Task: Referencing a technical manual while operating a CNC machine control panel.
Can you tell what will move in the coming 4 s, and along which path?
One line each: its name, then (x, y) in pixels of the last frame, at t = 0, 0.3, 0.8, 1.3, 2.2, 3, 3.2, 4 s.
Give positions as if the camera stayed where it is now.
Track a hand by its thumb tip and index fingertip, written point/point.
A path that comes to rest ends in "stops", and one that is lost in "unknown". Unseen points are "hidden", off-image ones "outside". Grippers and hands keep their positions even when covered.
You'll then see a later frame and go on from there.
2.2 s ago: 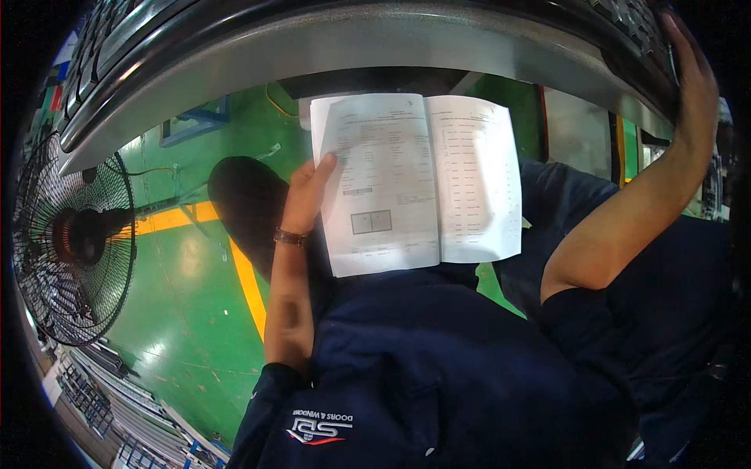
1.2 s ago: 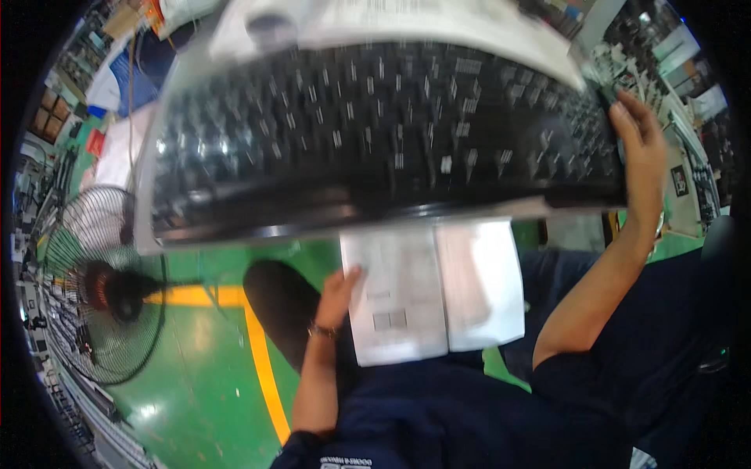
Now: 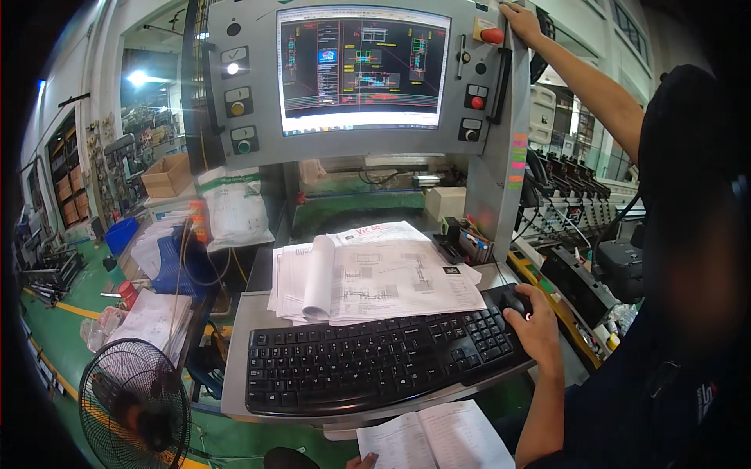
black computer mouse: (515, 303) (515, 302) (515, 302) (516, 301) (517, 302) (514, 300) (530, 304) hidden

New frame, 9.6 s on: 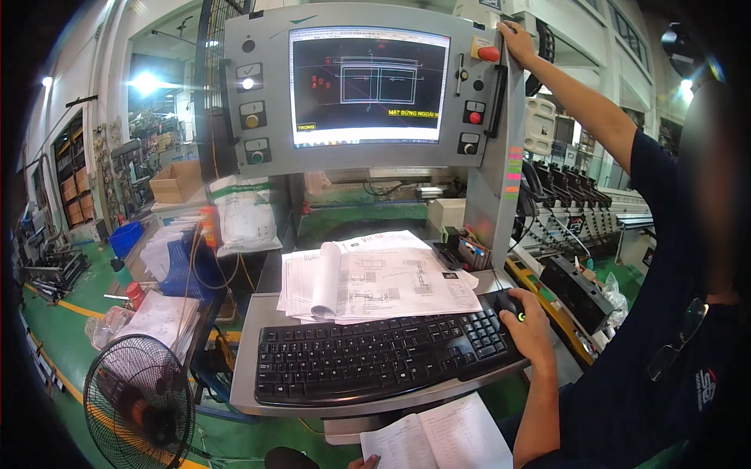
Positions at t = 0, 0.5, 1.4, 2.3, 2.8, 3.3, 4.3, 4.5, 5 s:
black computer mouse: hidden hidden hidden (515, 306) (513, 305) (512, 304) (497, 306) (500, 306) (507, 306)

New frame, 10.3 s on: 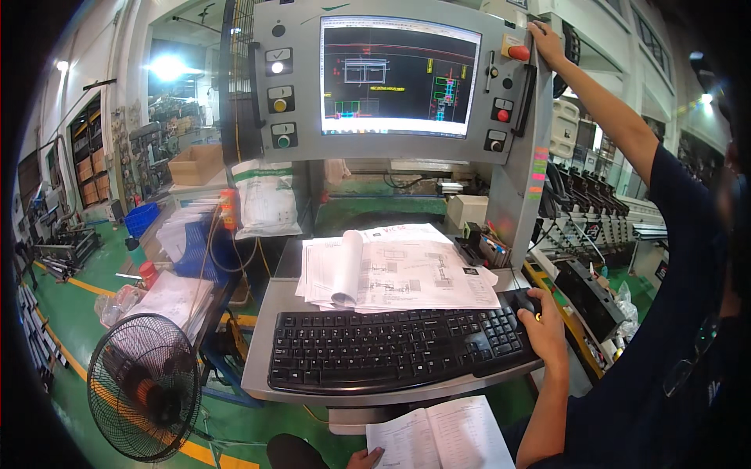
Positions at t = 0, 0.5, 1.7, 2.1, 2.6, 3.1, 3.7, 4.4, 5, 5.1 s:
open white manual booklet: (435, 443) (436, 446) (436, 444) (436, 444) (435, 447) (458, 442) (448, 441) (437, 444) (438, 446) (432, 446)
left hand: (382, 449)/(385, 452) (380, 448)/(385, 453) (382, 448)/(383, 453) (383, 448)/(385, 452) (385, 449)/(387, 451) (414, 441)/(413, 455) (400, 440)/(400, 454) (372, 437)/(374, 444) (380, 445)/(378, 444) (381, 445)/(378, 444)
right hand: (526, 312)/(535, 293) (526, 312)/(534, 292) (527, 314)/(535, 295) (529, 313)/(538, 293) (542, 317)/(551, 298) (529, 317)/(535, 297) (529, 314)/(535, 293) (526, 301)/(532, 281) stops

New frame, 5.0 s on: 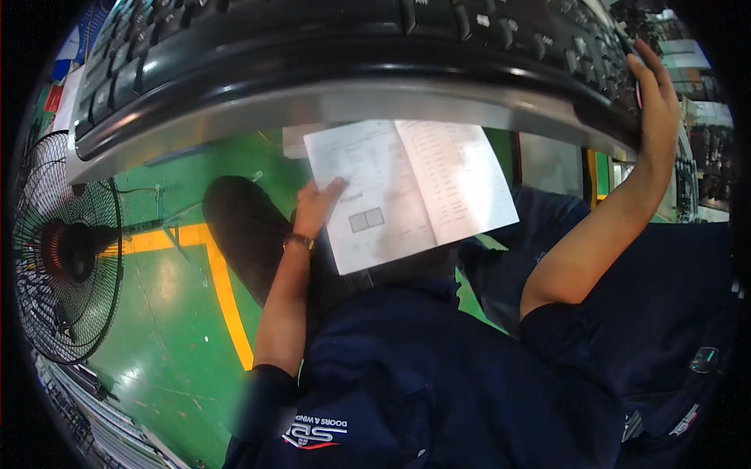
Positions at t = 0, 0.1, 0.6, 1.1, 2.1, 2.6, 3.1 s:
black computer mouse: (635, 76) (630, 71) (631, 69) (633, 74) (628, 71) (630, 69) (618, 44)
right hand: (631, 55)/(636, 42) (631, 52)/(634, 39) (644, 60)/(616, 44) (631, 53)/(631, 41) stops

